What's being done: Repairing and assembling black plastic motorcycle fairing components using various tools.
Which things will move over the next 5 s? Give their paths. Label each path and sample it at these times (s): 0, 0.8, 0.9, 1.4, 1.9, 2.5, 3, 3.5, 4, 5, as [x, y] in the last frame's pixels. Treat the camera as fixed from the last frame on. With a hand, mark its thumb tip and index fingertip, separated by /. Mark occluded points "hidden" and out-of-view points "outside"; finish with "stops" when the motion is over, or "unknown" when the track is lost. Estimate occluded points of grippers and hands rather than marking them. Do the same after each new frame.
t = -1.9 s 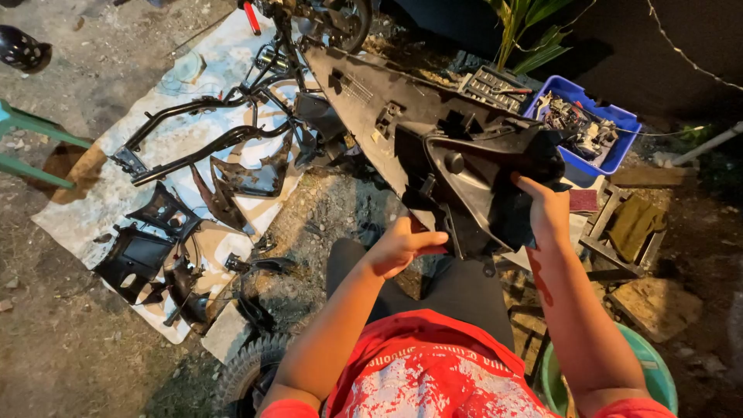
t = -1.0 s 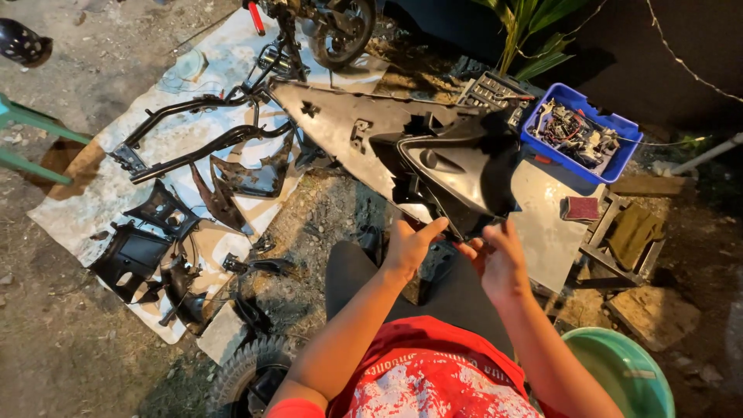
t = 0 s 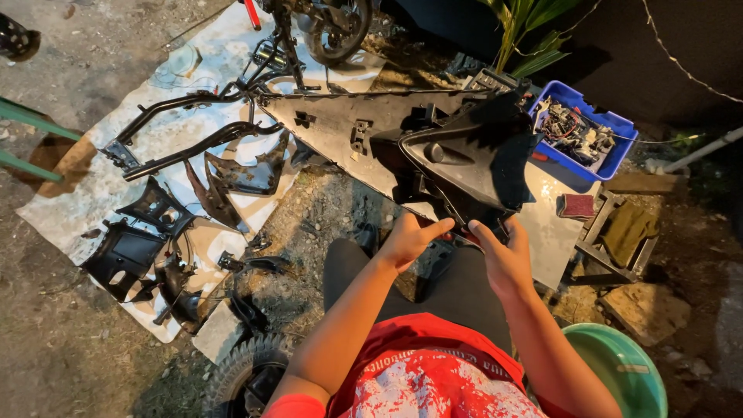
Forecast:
black triangular plastic fairing panel: [418, 149] [413, 148] [413, 148] [407, 152] [403, 156] [403, 154] [411, 156] [426, 173] [445, 171] [416, 169]
left hand: [450, 223]/[451, 220] [454, 228]/[451, 216] [455, 229]/[451, 221] [453, 232]/[452, 216] [446, 230]/[451, 228] [452, 232]/[453, 221] [448, 214]/[447, 213] [447, 234]/[451, 230] [458, 238]/[456, 224] [328, 102]/[321, 58]
right hand: [476, 222]/[480, 211] [476, 222]/[481, 202] [477, 221]/[481, 204] [474, 222]/[479, 216] [474, 222]/[478, 214] [464, 227]/[464, 225] [465, 230]/[466, 232] [525, 210]/[517, 209] [494, 222]/[497, 222] [465, 221]/[468, 217]

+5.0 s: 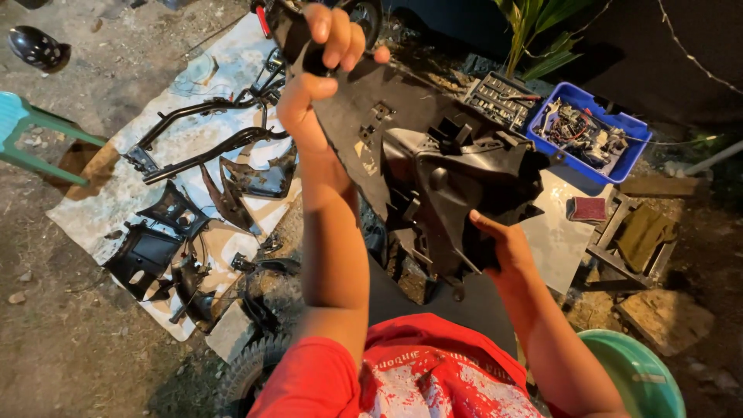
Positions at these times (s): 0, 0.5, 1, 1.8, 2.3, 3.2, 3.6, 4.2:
black triangular plastic fairing panel: [420, 157] [416, 153] [439, 147] [437, 159] [443, 167] [455, 145] [451, 147] [460, 145]
left hand: [328, 88]/[320, 45] [312, 100]/[296, 48] [370, 134]/[370, 126] [375, 145]/[382, 147] [386, 158]/[394, 150] [439, 216]/[436, 212] [439, 218]/[437, 211] [448, 225]/[442, 213]
right hand: [473, 211]/[476, 208] [473, 211]/[480, 195] [497, 198]/[495, 193] [492, 203]/[501, 194] [517, 201]/[512, 196] [516, 194]/[521, 182] [518, 189]/[523, 179] [521, 189]/[525, 178]

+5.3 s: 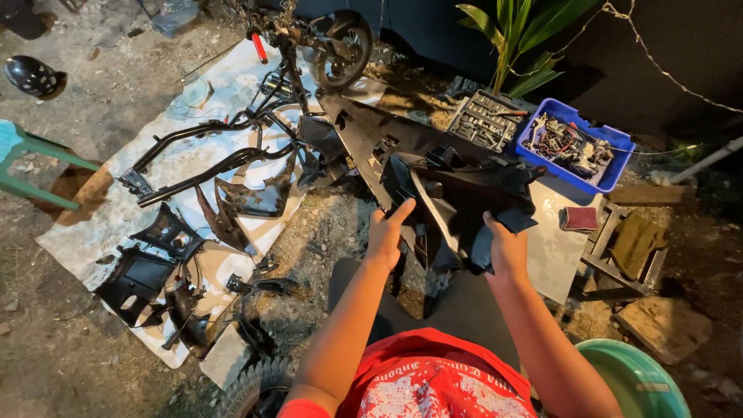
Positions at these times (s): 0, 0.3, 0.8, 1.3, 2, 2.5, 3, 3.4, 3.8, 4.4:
black triangular plastic fairing panel: [430, 180] [425, 183] [433, 226] [431, 229] [439, 240] [419, 222] [426, 211] [418, 201] stops
long screwdriver with red and black handle: hidden [520, 166] [520, 166] [520, 166] [520, 166] [520, 166] [520, 166] [493, 155] [498, 147] [477, 131]
left hand: [410, 205]/[393, 203] [405, 203]/[379, 204] [408, 233]/[405, 223] [407, 230]/[383, 220] [419, 231]/[411, 227] [401, 215]/[395, 213] [408, 208]/[387, 214] [403, 203]/[379, 211] stops
right hand: [487, 214]/[492, 204] [492, 219]/[493, 222] [470, 237]/[473, 200] [461, 233]/[460, 219] [469, 236]/[486, 209] [493, 223]/[476, 224] [508, 216]/[513, 210] [504, 209]/[506, 199] [500, 204]/[503, 203] [472, 175]/[474, 173]

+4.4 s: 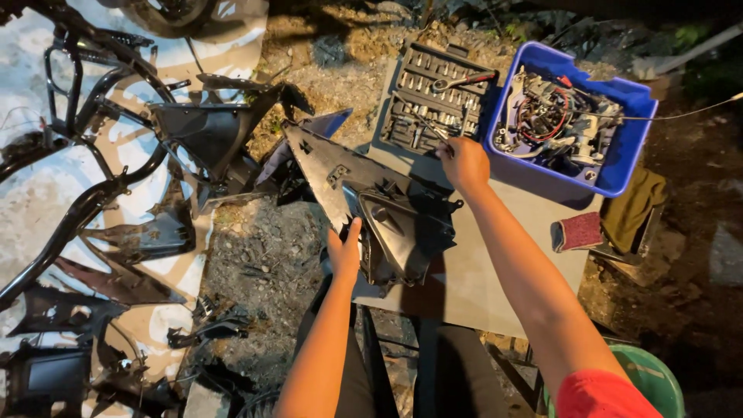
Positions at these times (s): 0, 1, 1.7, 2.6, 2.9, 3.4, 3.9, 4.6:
black triangular plastic fairing panel: [374, 207] [383, 205] [383, 205] [383, 205] [383, 205] [383, 205] [395, 206] [398, 211]
long screwdriver with red and black handle: [449, 145] [415, 214] [425, 227] [430, 231] [443, 235] [453, 218] [453, 214] [449, 207]
small metal screw: hidden [396, 239] [381, 224] [384, 230] [389, 230] hidden hidden hidden
left hand: [358, 221]/[330, 227] [395, 246]/[391, 234] [377, 229]/[379, 220] [384, 233]/[384, 227] [387, 232]/[387, 225] [378, 212]/[373, 190] [395, 199]/[391, 178] [401, 202]/[400, 184]
right hand: [442, 152]/[443, 147] [403, 241]/[406, 235] [474, 239]/[459, 224] [479, 241]/[465, 228] [480, 251]/[470, 232] [488, 247]/[487, 233] [482, 240]/[480, 229] [481, 236]/[476, 221]

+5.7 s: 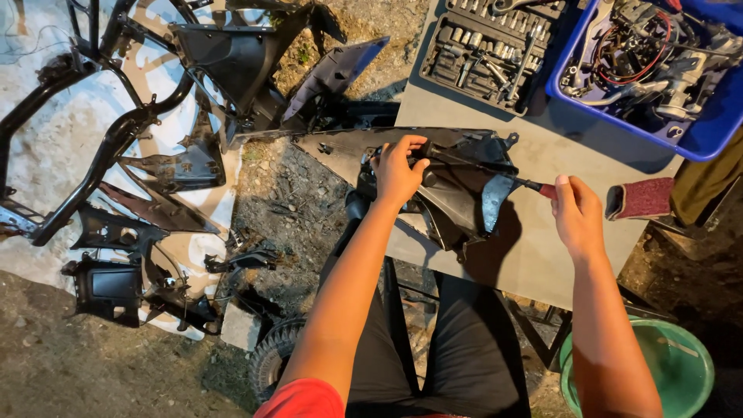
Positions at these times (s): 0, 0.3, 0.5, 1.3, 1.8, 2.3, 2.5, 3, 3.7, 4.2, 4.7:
right hand: [563, 179]/[548, 195] [560, 177]/[554, 194] [559, 181]/[555, 188] [562, 176]/[546, 190] [561, 183]/[553, 185] [564, 181]/[555, 184] [565, 182]/[556, 185] [563, 173]/[552, 192] [560, 171]/[548, 189] [534, 189]/[539, 179] [550, 203]/[553, 193]

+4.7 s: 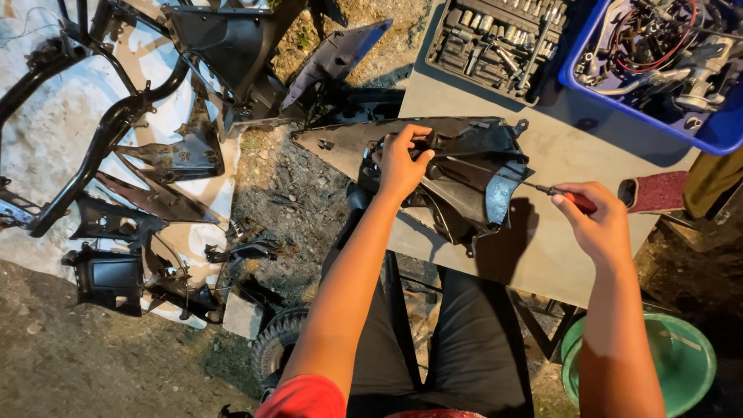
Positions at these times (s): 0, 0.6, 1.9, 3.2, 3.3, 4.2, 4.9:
long screwdriver with red and black handle: [522, 181] [522, 177] [516, 178] [535, 182] [545, 180] [518, 179] [517, 182]
left hand: [433, 155]/[429, 135] [437, 155]/[434, 137] [439, 156]/[436, 138] [442, 155]/[436, 139] [442, 148]/[435, 132] [456, 157]/[458, 147] [450, 149]/[446, 144]
right hand: [554, 199]/[557, 189] [551, 193]/[555, 184] [538, 197]/[547, 175] [552, 206]/[563, 196] [549, 203]/[559, 195] [528, 207]/[536, 202] [528, 211]/[537, 206]

